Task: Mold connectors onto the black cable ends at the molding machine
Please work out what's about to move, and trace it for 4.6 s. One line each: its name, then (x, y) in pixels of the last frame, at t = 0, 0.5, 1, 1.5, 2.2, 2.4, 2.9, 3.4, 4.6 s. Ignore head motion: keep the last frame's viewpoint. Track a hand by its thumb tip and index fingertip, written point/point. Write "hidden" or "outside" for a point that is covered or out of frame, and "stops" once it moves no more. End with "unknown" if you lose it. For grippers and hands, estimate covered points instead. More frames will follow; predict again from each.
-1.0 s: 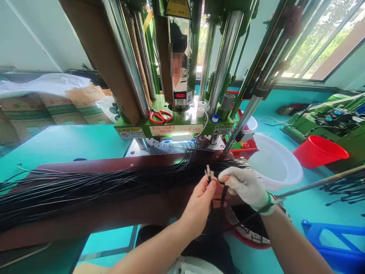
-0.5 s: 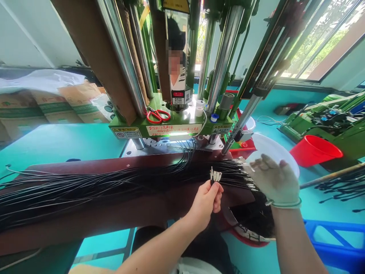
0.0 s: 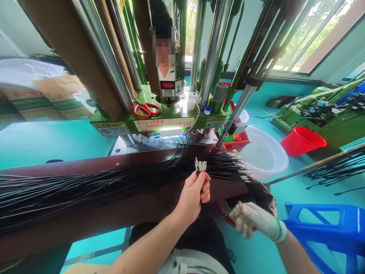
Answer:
bunch of black cables with metal plugs: (201, 170) (213, 194) (210, 194) (207, 197) (186, 179) (188, 179) (204, 183) hidden (184, 181)
metal jig bar: hidden hidden hidden hidden (196, 145) (211, 155) (209, 165) (205, 164) (203, 170)
left hand: (206, 171)/(207, 179) (217, 192)/(219, 201) (214, 193)/(217, 202) (216, 191)/(216, 202) (190, 175)/(191, 182) (195, 177)/(191, 182) (215, 182)/(208, 190) unknown
right hand: (238, 204)/(233, 216) (212, 224)/(217, 234) (216, 202)/(222, 218) (200, 202)/(186, 183) (203, 151)/(200, 147) (217, 168)/(218, 170) (218, 175)/(214, 184) (213, 179)/(207, 173) (213, 178)/(206, 170)

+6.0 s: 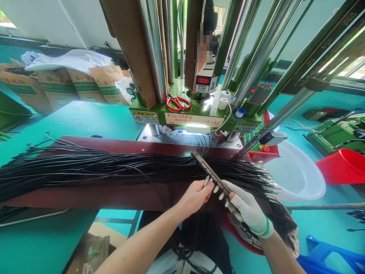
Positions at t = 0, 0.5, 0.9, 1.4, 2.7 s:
bunch of black cables with metal plugs: (206, 189) (204, 188) (191, 189) (196, 192) (191, 194)
metal jig bar: (217, 181) (216, 182) (217, 179) (213, 183) (210, 185)
left hand: (216, 182)/(207, 195) (216, 181)/(206, 195) (196, 172)/(198, 178) (205, 179)/(201, 191) (197, 177)/(190, 190)

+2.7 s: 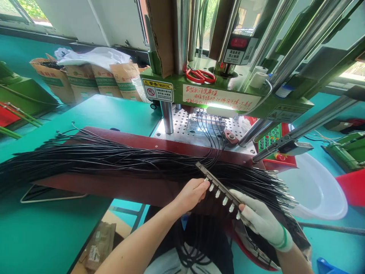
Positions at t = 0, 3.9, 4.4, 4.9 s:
bunch of black cables with metal plugs: (203, 196) (215, 166) stops
metal jig bar: (222, 190) (225, 154) stops
bunch of black cables with molded ends: (213, 143) (216, 137) (220, 140) (219, 153)
left hand: (210, 180)/(202, 193) (214, 132)/(213, 131) (215, 129)/(218, 132) (224, 142)/(229, 150)

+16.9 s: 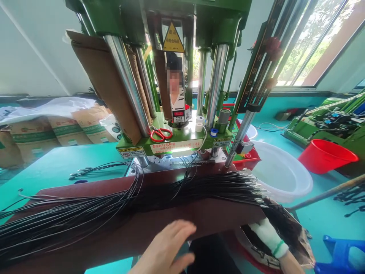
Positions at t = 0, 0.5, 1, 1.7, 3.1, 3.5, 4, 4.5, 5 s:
metal jig bar: hidden hidden hidden hidden hidden (206, 160) (213, 172) (217, 183) (216, 182)
bunch of black cables with metal plugs: hidden (216, 181) (233, 161) (226, 192) (218, 211) (195, 194) (197, 195) (215, 203) (214, 203)
right hand: (251, 218)/(247, 214) (262, 229)/(252, 209) (267, 237)/(255, 223) (233, 185)/(224, 178) (211, 200)/(197, 189) (208, 164)/(205, 159) (222, 182)/(222, 182) (229, 194)/(220, 189) (226, 198)/(220, 189)

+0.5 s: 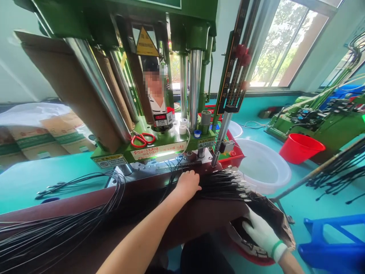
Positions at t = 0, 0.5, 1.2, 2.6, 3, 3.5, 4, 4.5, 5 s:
metal jig bar: hidden hidden hidden hidden (193, 161) (199, 173) (203, 184) stops
bunch of black cables with metal plugs: (202, 181) (215, 161) (208, 192) (202, 211) (180, 197) (183, 198) (201, 204) (200, 204) (194, 198)
left hand: (200, 188)/(196, 181) (198, 175)/(196, 176) (187, 222)/(180, 239) (210, 204)/(213, 215) (187, 192)/(187, 199) (188, 194)/(190, 200) (208, 204)/(209, 207) (206, 203)/(205, 209) (207, 200)/(200, 206)
right hand: (247, 222)/(238, 205) (251, 229)/(241, 218) (213, 185)/(205, 179) (194, 202)/(182, 192) (194, 166)/(191, 160) (207, 182)/(208, 182) (214, 193)/(206, 189) (211, 198)/(206, 189) (213, 198)/(208, 189)

